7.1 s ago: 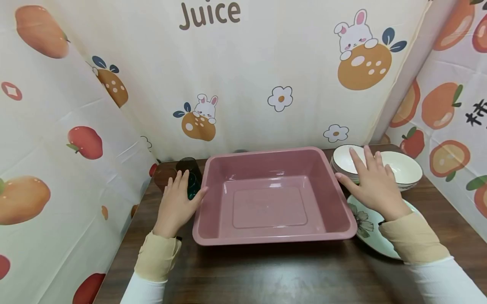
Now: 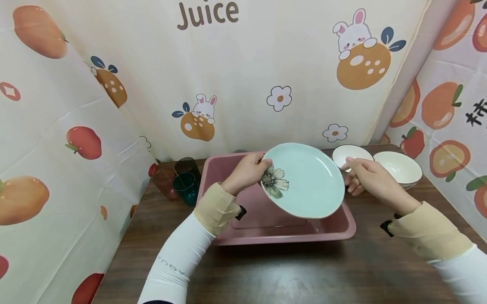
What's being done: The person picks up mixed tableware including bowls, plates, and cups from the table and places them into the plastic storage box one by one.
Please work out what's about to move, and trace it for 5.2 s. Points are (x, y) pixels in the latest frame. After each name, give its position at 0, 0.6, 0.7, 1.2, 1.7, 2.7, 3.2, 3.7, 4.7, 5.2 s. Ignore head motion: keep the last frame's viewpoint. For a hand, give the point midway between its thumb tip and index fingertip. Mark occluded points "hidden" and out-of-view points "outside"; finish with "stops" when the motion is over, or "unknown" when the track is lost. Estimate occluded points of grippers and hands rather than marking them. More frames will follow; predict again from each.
light blue plate with flower: (302, 181) (289, 195) (289, 198) (288, 203) (287, 205) stops
left hand: (274, 164) (266, 180) (267, 183) (267, 189) (264, 195) (262, 201) (262, 201) (266, 191) (222, 165) (198, 188)
right hand: (346, 166) (336, 187) stops

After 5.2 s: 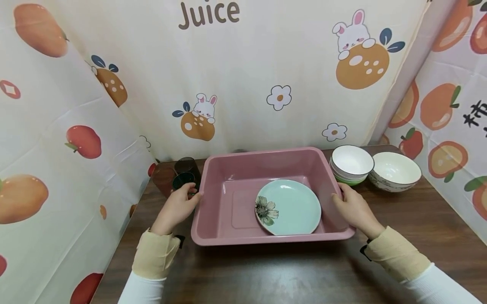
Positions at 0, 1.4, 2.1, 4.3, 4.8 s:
left hand: (198, 188) (204, 201) stops
right hand: (336, 189) (345, 180) (410, 151) unknown

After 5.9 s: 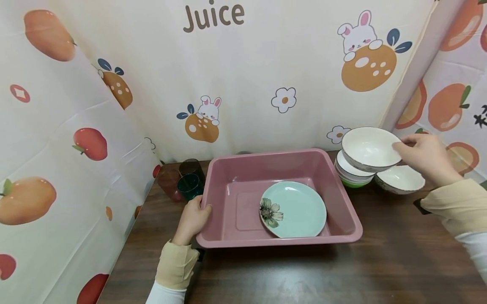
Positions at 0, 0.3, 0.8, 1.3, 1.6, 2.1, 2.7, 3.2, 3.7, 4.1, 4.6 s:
cream bowl with dark rim: (371, 149) (351, 156) (327, 169) (318, 174) (314, 177) (306, 185) (301, 190) (297, 193) (294, 197) (294, 204) (294, 204)
left hand: (208, 203) (209, 203) (211, 204) (207, 181) (244, 173) (290, 181) (283, 184) (278, 184) (276, 189) (277, 197) (277, 199)
right hand: (397, 143) (373, 149) (348, 161) (339, 166) (334, 169) (326, 175) (321, 181) (330, 171) (337, 183) (338, 189) (338, 189)

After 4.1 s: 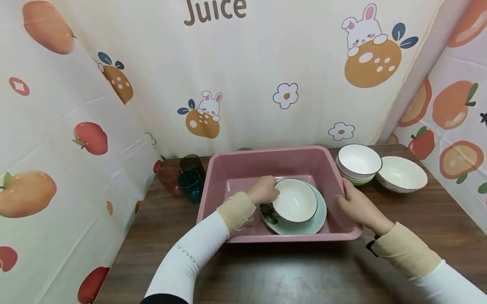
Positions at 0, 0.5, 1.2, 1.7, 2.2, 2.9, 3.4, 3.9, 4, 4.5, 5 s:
left hand: (277, 194) (277, 196) (280, 196) (281, 192) (282, 171) (221, 170) (202, 189) (208, 198) stops
right hand: (339, 186) (339, 186) (340, 186) (340, 186) (340, 186) (339, 185) (340, 185) (339, 187) (338, 186) (383, 160) (431, 159)

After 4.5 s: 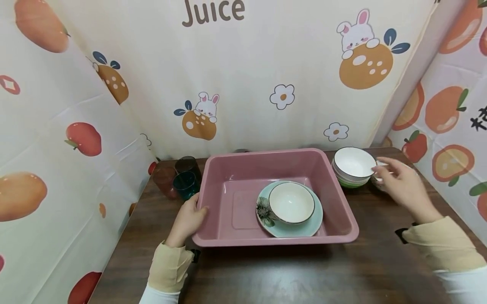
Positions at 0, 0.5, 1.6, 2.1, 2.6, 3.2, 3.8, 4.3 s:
cream bowl with dark rim: (382, 173) (382, 173) hidden hidden hidden (363, 157) (331, 173) (324, 178)
left hand: (205, 199) (205, 199) (205, 199) (205, 199) (205, 199) (205, 200) (205, 198) (208, 178)
right hand: (379, 163) (425, 162) unknown

